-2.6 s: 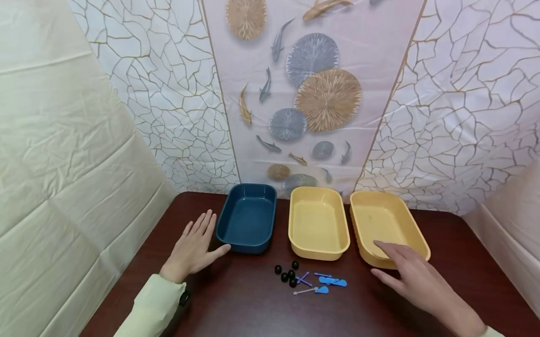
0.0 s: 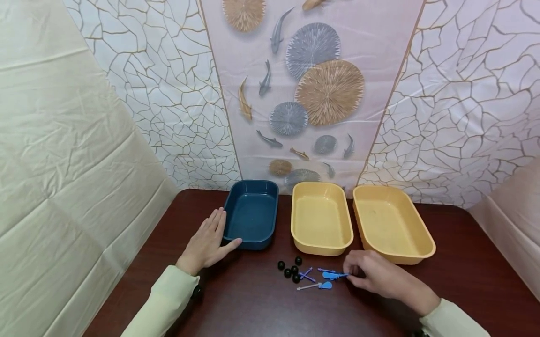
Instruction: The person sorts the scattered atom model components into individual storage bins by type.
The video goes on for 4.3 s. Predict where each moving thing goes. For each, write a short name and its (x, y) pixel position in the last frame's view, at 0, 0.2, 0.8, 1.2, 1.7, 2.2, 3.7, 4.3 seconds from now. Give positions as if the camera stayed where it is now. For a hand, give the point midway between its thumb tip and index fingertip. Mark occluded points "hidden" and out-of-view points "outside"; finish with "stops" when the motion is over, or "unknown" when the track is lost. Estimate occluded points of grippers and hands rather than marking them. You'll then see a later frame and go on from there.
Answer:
blue teardrop-shaped plastic piece: (341, 275) (340, 271) (328, 247) (307, 235) (284, 221) (266, 215) (254, 224) (254, 224)
right hand: (351, 275) (349, 270) (334, 248) (316, 235) (294, 222) (276, 214) (271, 210) (303, 220)

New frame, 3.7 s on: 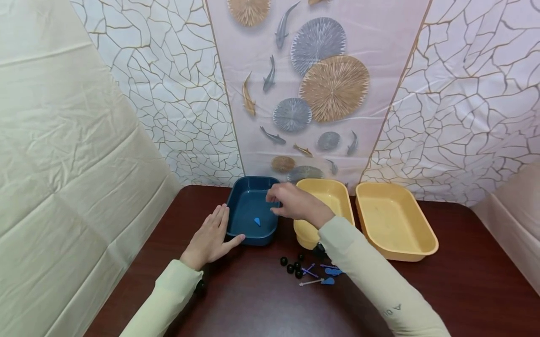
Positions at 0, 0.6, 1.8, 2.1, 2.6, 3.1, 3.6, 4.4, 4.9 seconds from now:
blue teardrop-shaped plastic piece: (337, 271) (337, 271) (337, 271) (337, 271) (337, 273) (339, 271) (338, 265) (316, 235) (294, 225)
right hand: (274, 207) (306, 216) (345, 270) (345, 275) (345, 274) (350, 274) (348, 267) (326, 238) (306, 228)

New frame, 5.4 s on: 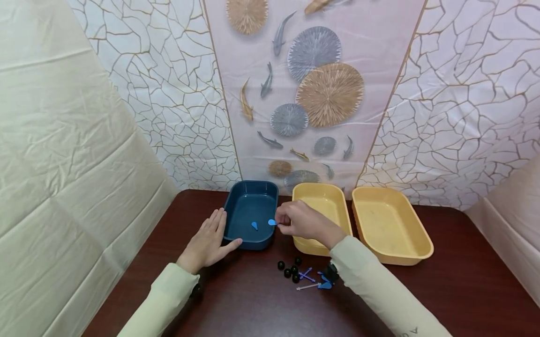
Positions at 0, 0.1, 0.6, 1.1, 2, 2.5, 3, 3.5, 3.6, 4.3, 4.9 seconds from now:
blue teardrop-shaped plastic piece: (273, 222) (270, 221) (255, 220) (252, 223) (255, 232) stops
right hand: (284, 225) (281, 224) (266, 222) (260, 222) (290, 225) (321, 239) (336, 259) (338, 275) (338, 277) (339, 282) (342, 281)

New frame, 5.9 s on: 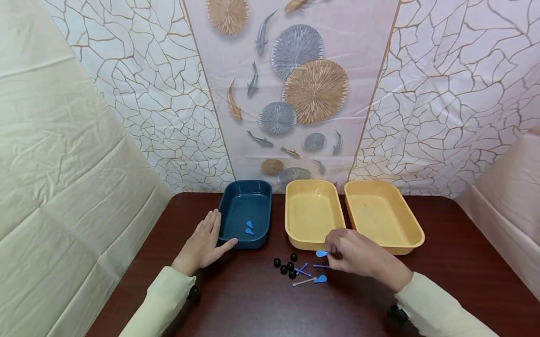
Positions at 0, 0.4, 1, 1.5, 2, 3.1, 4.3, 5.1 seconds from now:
blue teardrop-shaped plastic piece: (321, 254) (319, 247) (308, 232) (284, 219) (267, 214) (244, 221) (245, 233) (245, 233)
right hand: (334, 254) (333, 247) (321, 232) (298, 221) (281, 215) (255, 220) (288, 226) (318, 253)

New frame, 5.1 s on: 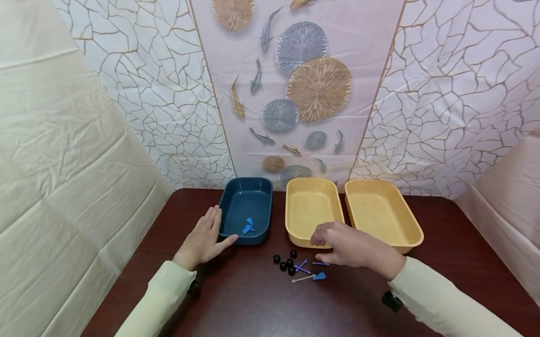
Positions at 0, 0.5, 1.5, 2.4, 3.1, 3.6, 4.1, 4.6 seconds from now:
blue teardrop-shaped plastic piece: (320, 276) (320, 276) (320, 276) (319, 273) (313, 249) (302, 234) (280, 224) (265, 219)
right hand: (319, 250) (323, 267) (324, 277) (329, 273) (323, 251) (309, 236) (287, 227) (272, 221)

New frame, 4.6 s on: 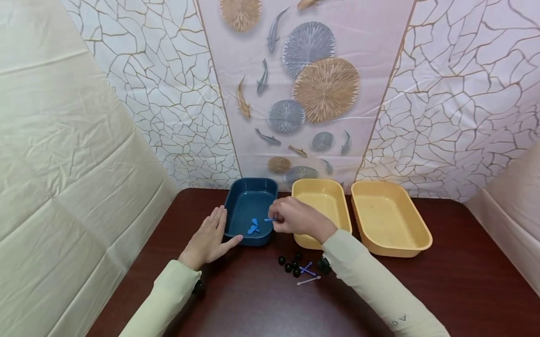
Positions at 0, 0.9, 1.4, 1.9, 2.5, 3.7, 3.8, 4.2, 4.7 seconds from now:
blue teardrop-shaped plastic piece: (270, 220) (256, 218) (252, 226) stops
right hand: (278, 222) (263, 218) (274, 217) unknown

